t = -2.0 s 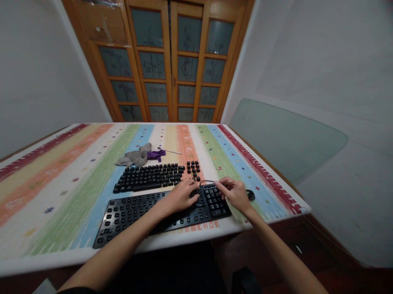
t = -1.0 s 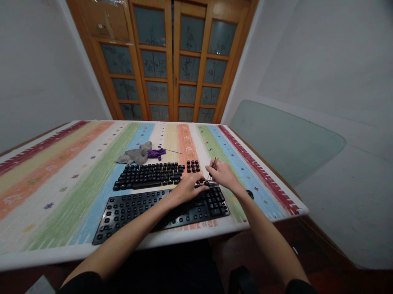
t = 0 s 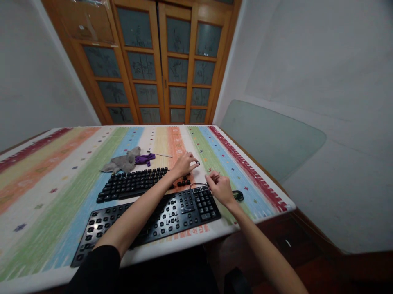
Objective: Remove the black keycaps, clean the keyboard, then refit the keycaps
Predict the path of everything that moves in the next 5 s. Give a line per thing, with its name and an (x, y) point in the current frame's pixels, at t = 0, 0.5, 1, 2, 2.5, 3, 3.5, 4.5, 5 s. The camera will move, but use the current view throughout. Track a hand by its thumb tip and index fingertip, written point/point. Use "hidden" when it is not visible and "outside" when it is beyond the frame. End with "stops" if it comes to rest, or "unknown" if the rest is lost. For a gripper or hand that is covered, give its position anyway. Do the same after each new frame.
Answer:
wire keycap puller: (214, 177) (214, 187) (201, 175) (203, 174) (214, 171) (229, 171) (216, 168) (205, 167) (204, 166)
black keycap: hidden hidden hidden hidden (201, 181) (211, 188) (202, 168) stops
left hand: (198, 165)/(198, 164) (196, 169)/(195, 168) (193, 167)/(194, 164) (197, 219)/(199, 191) (204, 193)/(203, 184) (212, 196)/(212, 193) (199, 172)/(205, 170) (192, 166)/(194, 165) (193, 171)/(195, 168)
right hand: (206, 175)/(209, 183) (205, 185)/(207, 193) (198, 177)/(196, 181) (199, 178)/(201, 184) (208, 168)/(212, 177) (222, 165)/(225, 174) (213, 164)/(214, 172) (202, 172)/(202, 172) (201, 170)/(199, 169)

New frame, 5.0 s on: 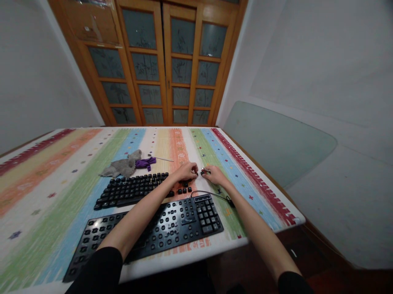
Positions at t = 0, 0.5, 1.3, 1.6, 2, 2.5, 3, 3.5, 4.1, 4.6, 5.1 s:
wire keycap puller: (206, 171) (205, 171) (219, 181) (217, 194) (215, 196) (206, 176) (215, 175) (226, 179) (227, 192) (217, 193) (207, 180)
black keycap: hidden hidden hidden hidden hidden hidden (209, 191) (207, 184) (205, 170) stops
left hand: (195, 176)/(197, 173) (194, 174)/(198, 170) (197, 187)/(200, 185) (201, 205)/(204, 200) (200, 204)/(203, 201) (200, 204)/(204, 200) (212, 198)/(209, 191) (208, 186)/(208, 184) (205, 171)/(205, 170) (204, 172)/(204, 171) (198, 176)/(201, 171)
right hand: (203, 175)/(201, 175) (201, 174)/(200, 174) (212, 182)/(213, 189) (212, 194)/(215, 200) (208, 195)/(210, 202) (201, 177)/(205, 187) (206, 173)/(211, 184) (220, 173)/(221, 184) (219, 189)/(220, 201) (211, 193)/(209, 200) (204, 181)/(208, 191)

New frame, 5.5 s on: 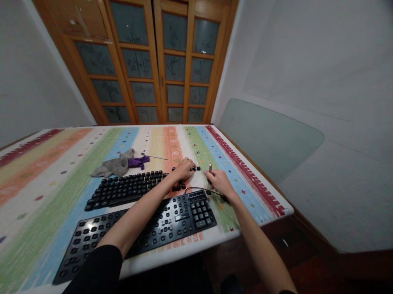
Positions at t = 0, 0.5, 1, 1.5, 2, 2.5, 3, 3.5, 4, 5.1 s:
wire keycap puller: (210, 171) (216, 163) (211, 158) (212, 158) (214, 158) (218, 160) (218, 163) (219, 168) (210, 191) (196, 176)
black keycap: (209, 181) (209, 176) (206, 168) (206, 168) (206, 167) (204, 168) stops
left hand: (193, 171)/(196, 170) (196, 171)/(194, 170) (203, 171)/(202, 167) (205, 171)/(205, 168) (205, 170)/(205, 167) (203, 169)/(203, 168) (201, 170)/(200, 167) (201, 169)/(201, 166) (193, 188)/(195, 188) (194, 206)/(191, 199)
right hand: (205, 172)/(209, 182) (208, 161)/(212, 170) (204, 156)/(207, 163) (205, 156)/(208, 163) (207, 155)/(210, 163) (211, 159)/(213, 166) (211, 161)/(212, 168) (212, 166)/(214, 172) (204, 192)/(204, 197) (189, 177)/(196, 189)

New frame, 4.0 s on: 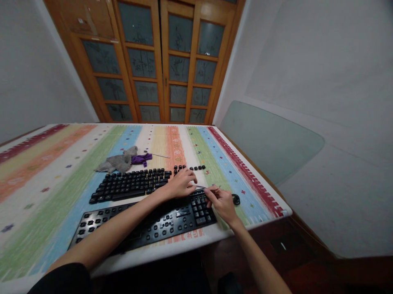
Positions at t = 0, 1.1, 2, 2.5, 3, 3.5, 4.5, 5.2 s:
wire keycap puller: (211, 189) (198, 174) (209, 187) (209, 190) (210, 195) (201, 193) (204, 164) (206, 163)
black keycap: hidden (195, 192) (193, 173) (193, 173) (193, 172) (193, 173) hidden hidden
left hand: (194, 186)/(196, 186) (195, 203)/(192, 196) (192, 175)/(191, 176) (191, 174)/(191, 175) (190, 174)/(190, 175) (190, 174)/(190, 175) (191, 173)/(190, 173) (199, 176)/(198, 175)
right hand: (205, 190)/(205, 195) (191, 175)/(198, 186) (201, 187)/(202, 196) (199, 191)/(201, 201) (201, 193)/(202, 201) (193, 195)/(195, 201) (196, 162)/(200, 169) (198, 161)/(201, 168)

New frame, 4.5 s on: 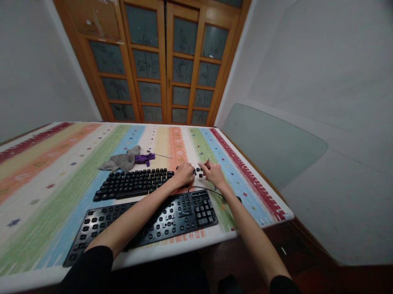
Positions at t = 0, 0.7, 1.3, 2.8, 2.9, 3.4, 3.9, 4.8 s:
wire keycap puller: (206, 165) (209, 164) (218, 177) (206, 179) (209, 177) (216, 171) (222, 175) (219, 191)
black keycap: hidden hidden hidden hidden hidden (208, 186) (204, 170) (202, 171)
left hand: (193, 174)/(192, 174) (201, 177)/(200, 176) (199, 174)/(198, 174) (197, 175)/(197, 175) (198, 178)/(198, 178) (209, 190)/(208, 187) (205, 174)/(204, 173) (202, 175)/(201, 172)
right hand: (198, 163)/(202, 170) (201, 162)/(203, 169) (211, 177)/(212, 183) (198, 179)/(205, 192) (201, 176)/(207, 188) (208, 168)/(210, 180) (215, 173)/(217, 184) (210, 191)/(211, 199)

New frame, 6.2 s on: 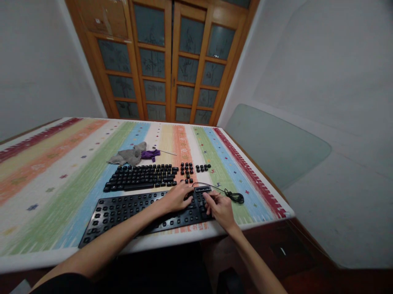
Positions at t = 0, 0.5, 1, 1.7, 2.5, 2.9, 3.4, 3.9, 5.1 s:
wire keycap puller: (212, 197) (205, 197) (208, 184) (213, 184) (223, 187) (222, 198) (220, 204) (219, 201) (208, 205)
black keycap: hidden hidden hidden (204, 195) (199, 172) stops
left hand: (191, 198)/(195, 195) (190, 202)/(194, 199) (192, 201)/(196, 198) (204, 203)/(203, 201) (198, 175)/(198, 175) (197, 175)/(194, 177) (197, 175)/(195, 177) (198, 174)/(198, 175) (196, 195)/(194, 196)
right hand: (204, 194)/(205, 202) (197, 196)/(198, 206) (201, 184)/(206, 196) (204, 183)/(206, 194) (215, 185)/(216, 195) (213, 195)/(213, 205) (210, 200)/(210, 209) (209, 198)/(210, 207) (202, 201)/(201, 209)

